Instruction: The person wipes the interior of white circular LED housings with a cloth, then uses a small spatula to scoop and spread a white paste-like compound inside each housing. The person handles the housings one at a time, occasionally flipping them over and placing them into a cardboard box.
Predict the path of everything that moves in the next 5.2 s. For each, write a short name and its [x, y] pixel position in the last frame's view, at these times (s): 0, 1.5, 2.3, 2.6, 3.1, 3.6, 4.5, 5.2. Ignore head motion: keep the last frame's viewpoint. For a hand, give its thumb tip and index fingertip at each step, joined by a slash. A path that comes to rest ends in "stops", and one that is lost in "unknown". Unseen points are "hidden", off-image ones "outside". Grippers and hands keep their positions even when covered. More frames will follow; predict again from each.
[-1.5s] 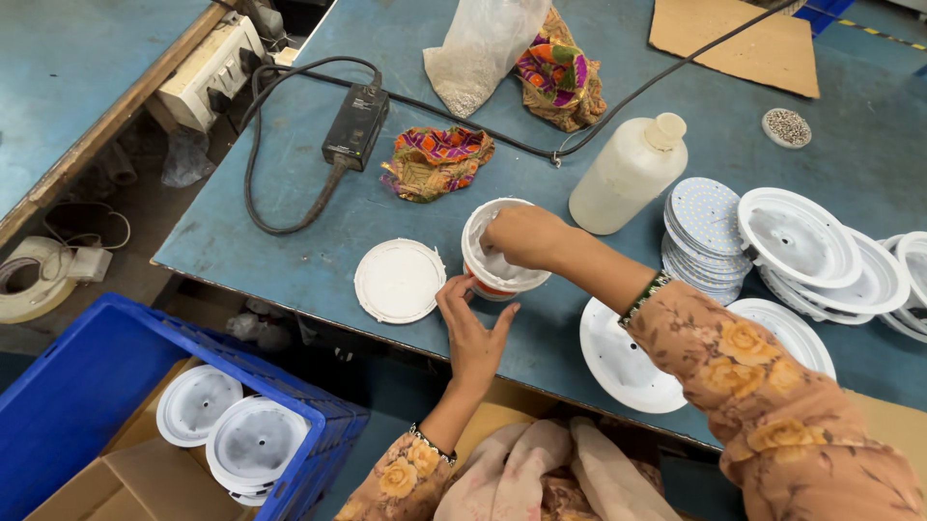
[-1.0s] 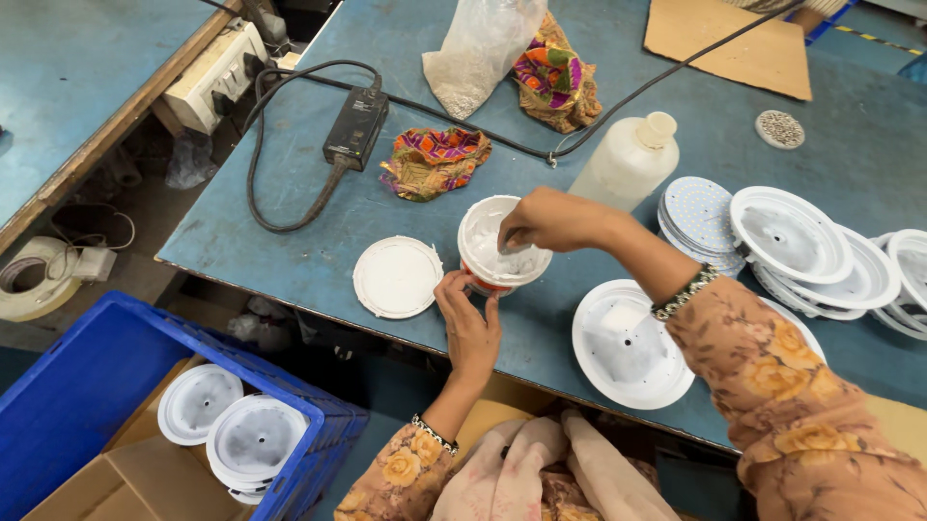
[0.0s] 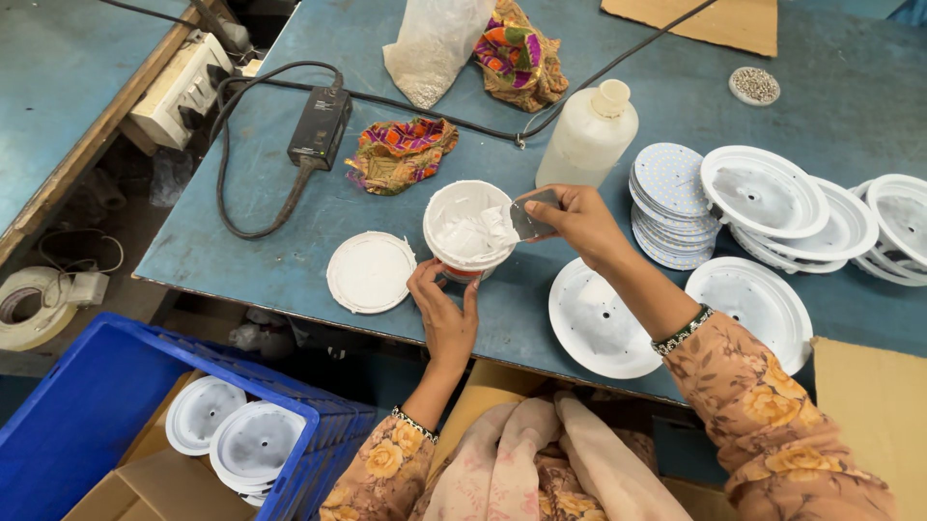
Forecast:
small metal spatula: [521, 219] [607, 292] [627, 306] [613, 341] [626, 304] [610, 335] [580, 345] [576, 314]
left hand: [476, 283]/[439, 262] [558, 291]/[555, 278] [556, 291]/[553, 277] [556, 290]/[551, 277] [555, 291]/[551, 275] [555, 289]/[550, 276] [547, 278]/[546, 273] [546, 279]/[546, 277]
right hand: [529, 206]/[517, 204] [641, 312]/[615, 294] [654, 332]/[634, 309] [626, 376]/[610, 343] [648, 324]/[636, 307] [635, 358]/[619, 337] [598, 385]/[580, 356] [589, 341]/[571, 317]

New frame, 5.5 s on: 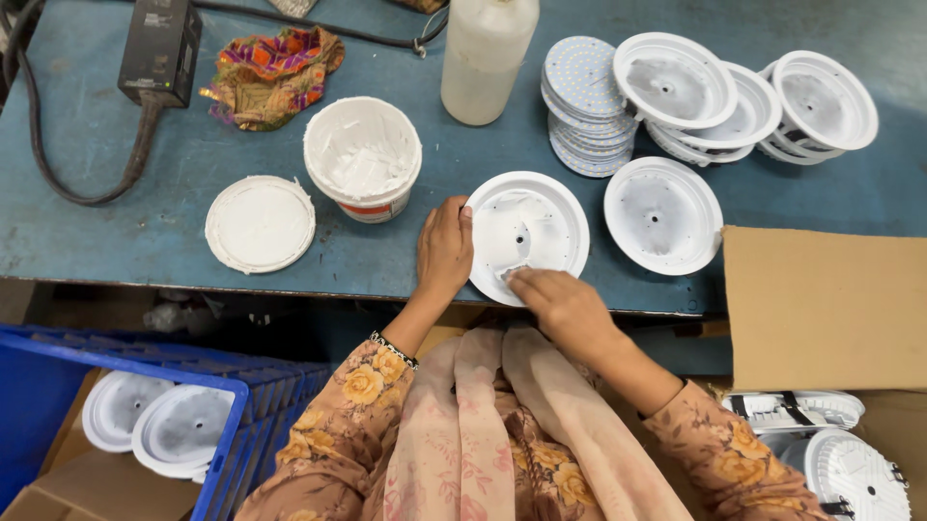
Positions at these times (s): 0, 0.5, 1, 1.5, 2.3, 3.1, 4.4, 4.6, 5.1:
small metal spatula: [513, 274] [605, 244] [594, 234] [576, 262] [576, 237] [570, 222] [609, 240] [597, 236] [607, 242]
white round LED housing: [523, 239] [557, 240] [557, 248] [552, 244] [551, 239] [549, 239] [570, 234] stops
round LED circuit board: [585, 77] [585, 77] [585, 77] [585, 77] [585, 77] [585, 77] [595, 69] [561, 61] [593, 67]
left hand: [467, 209]/[468, 208] [496, 251]/[473, 231] [527, 217]/[524, 198] [513, 214]/[514, 196] [513, 211]/[513, 194] [510, 210]/[510, 193] [605, 119]/[579, 42] [613, 121]/[594, 45] [611, 127]/[613, 33]
right hand: [538, 300]/[514, 276] [620, 246]/[612, 235] [607, 255]/[598, 236] [598, 287]/[577, 265] [604, 256]/[585, 235] [599, 233]/[581, 219] [624, 238]/[614, 232] [613, 234]/[601, 228] [623, 236]/[608, 232]

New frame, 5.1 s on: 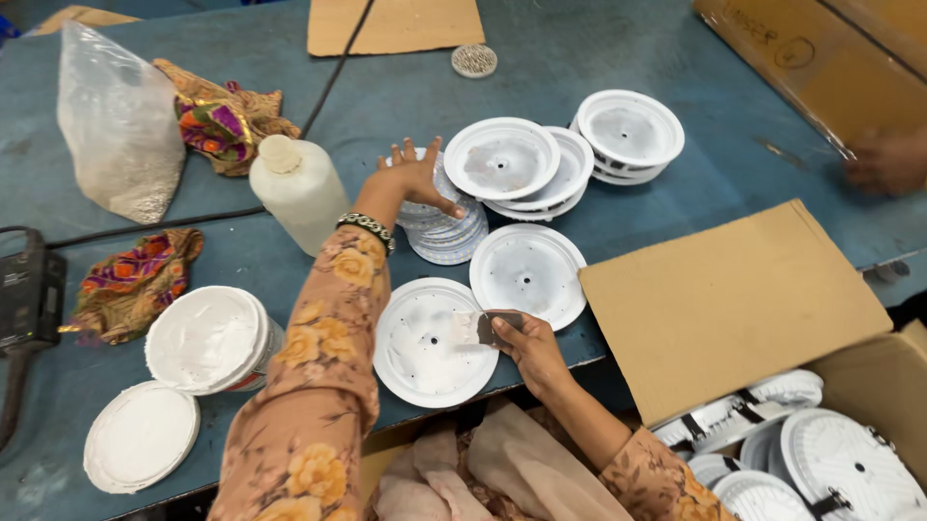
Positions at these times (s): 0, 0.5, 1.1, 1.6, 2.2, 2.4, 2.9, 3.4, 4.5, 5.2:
small metal spatula: [487, 329] [482, 327] [484, 324] [502, 328] [383, 436] [395, 447] [396, 409] [398, 370] [414, 417] [434, 405]
round LED circuit board: [422, 177] [427, 191] [417, 205] [340, 382] [363, 421] [360, 406] [363, 393] [414, 427] [404, 427] [399, 425]
left hand: [457, 221]/[434, 139] [456, 229]/[435, 166] [444, 251]/[432, 168] [269, 397]/[337, 304] [324, 440]/[370, 332] [325, 422]/[357, 326] [315, 394]/[357, 322] [379, 428]/[454, 373] [374, 436]/[421, 332] [360, 412]/[418, 335]
right hand: [497, 320]/[486, 318] [494, 319]/[483, 318] [496, 315]/[485, 312] [526, 325]/[515, 314] [422, 454]/[397, 446] [433, 458]/[409, 454] [484, 410]/[465, 394] [442, 398]/[414, 379] [463, 437]/[437, 425] [471, 419]/[456, 413]

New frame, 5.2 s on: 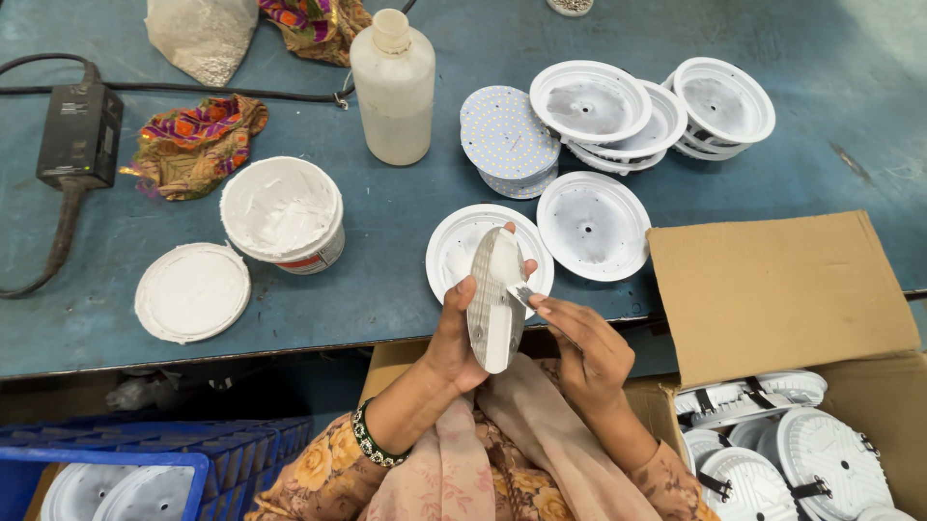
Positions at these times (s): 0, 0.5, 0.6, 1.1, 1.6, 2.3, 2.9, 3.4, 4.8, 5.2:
small metal spatula: [521, 294] [528, 304] [523, 313] [521, 271] [542, 306] [517, 282] [492, 259] [496, 339] [512, 347] [515, 333]
round LED circuit board: [497, 298] [509, 287] [503, 281] [506, 280] [497, 272] [487, 286] [494, 297] [484, 285] [505, 282] [502, 270]
left hand: [465, 278]/[508, 234] [485, 281]/[506, 222] [480, 278]/[493, 218] [479, 275]/[500, 219] [467, 267]/[490, 213] [454, 290]/[484, 216] [465, 306]/[488, 226] [440, 286]/[480, 225] [453, 266]/[502, 206] [449, 259]/[489, 203]
right hand: [552, 314]/[545, 302] [563, 327]/[547, 306] [555, 336]/[541, 319] [563, 290]/[550, 275] [578, 325]/[573, 308] [555, 337]/[541, 309] [533, 289]/[524, 268] [545, 371]/[519, 349] [550, 378]/[531, 358] [549, 365]/[535, 347]

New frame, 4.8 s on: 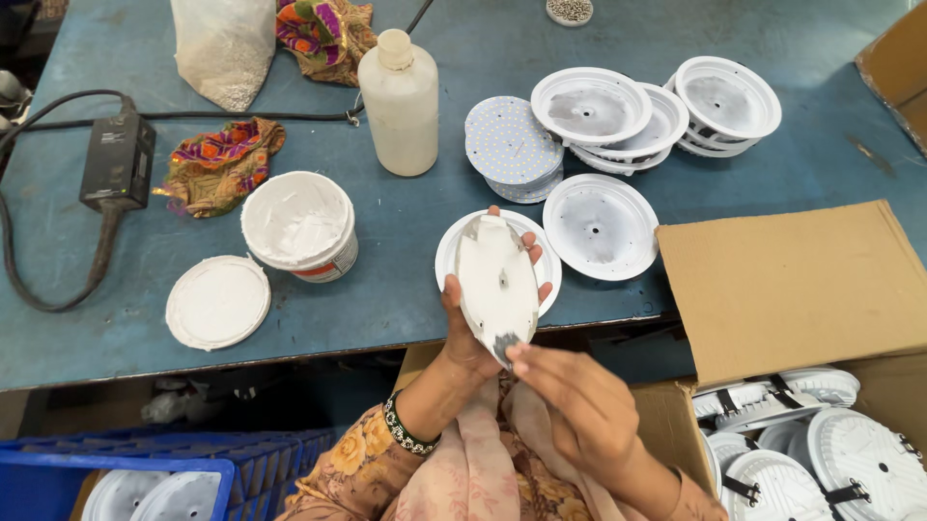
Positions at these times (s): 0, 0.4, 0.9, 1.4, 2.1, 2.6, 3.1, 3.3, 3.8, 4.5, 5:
small metal spatula: [507, 347] [511, 335] [623, 317] [639, 300] [631, 315] [626, 308] [512, 242] [316, 194] [302, 217] [289, 239] [271, 235]
white round LED housing: [498, 268] [498, 268] [498, 268] [485, 289] [466, 55] [438, 41] stops
white round LED housing: [600, 227] [600, 227] [600, 227] [600, 227] [600, 227] [557, 239] [490, 275] [471, 271] stops
round LED circuit board: [497, 285] [493, 275] [493, 268] [484, 289] [466, 52] [438, 40] stops
left hand: [446, 274]/[493, 214] [443, 268]/[481, 212] [524, 308]/[509, 213] [435, 274]/[432, 275] [473, 65]/[468, 70] [528, 294]/[535, 277] [440, 292]/[419, 258] [381, 309]/[368, 293] [321, 284]/[297, 285] [329, 279]/[297, 277] [328, 279]/[302, 277]
right hand: [547, 376]/[526, 356] [547, 364]/[530, 346] [651, 340]/[653, 326] [662, 306]/[661, 297] [654, 316]/[647, 307] [647, 311]/[647, 304] [536, 235]/[525, 226] [356, 200]/[342, 185] [295, 227]/[286, 234] [285, 224]/[280, 230] [283, 224]/[276, 224]

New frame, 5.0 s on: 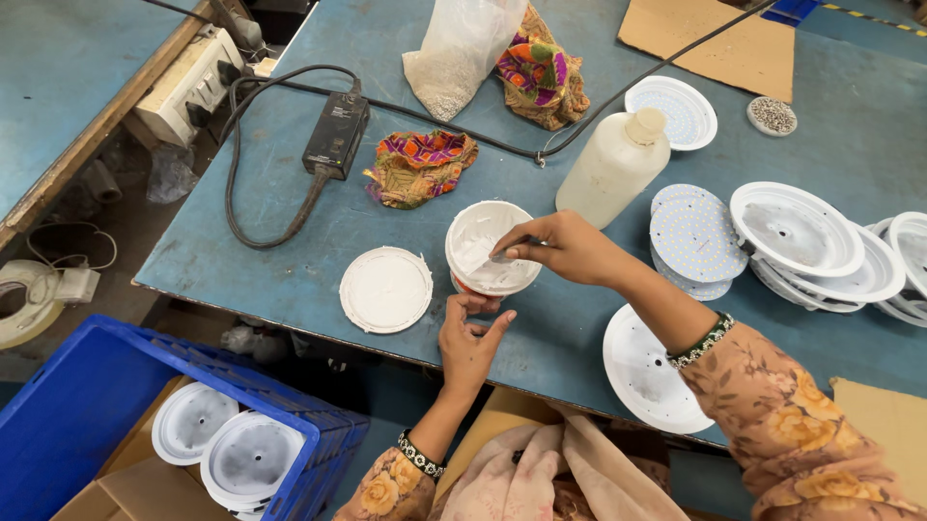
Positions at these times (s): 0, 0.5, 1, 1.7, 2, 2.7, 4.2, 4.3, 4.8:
small metal spatula: [492, 259] [542, 229] [592, 218] [688, 353] [669, 335] [669, 358] [653, 352] [649, 345] [646, 391]
white round LED housing: [659, 366] [659, 366] [659, 366] [683, 372] [684, 376] [680, 374] [672, 370] stops
left hand: [511, 313]/[485, 300] [511, 316]/[486, 301] [509, 327]/[494, 317] [644, 329]/[641, 317] [638, 331]/[640, 315] [631, 329]/[634, 314] [628, 324]/[631, 311] stops
right hand: [511, 255]/[499, 250] [558, 215]/[544, 219] [616, 212]/[601, 204] [705, 376]/[699, 356] [692, 355]/[682, 336] [697, 397]/[673, 370] [690, 376]/[665, 354] [684, 368]/[666, 348] [672, 428]/[650, 400]

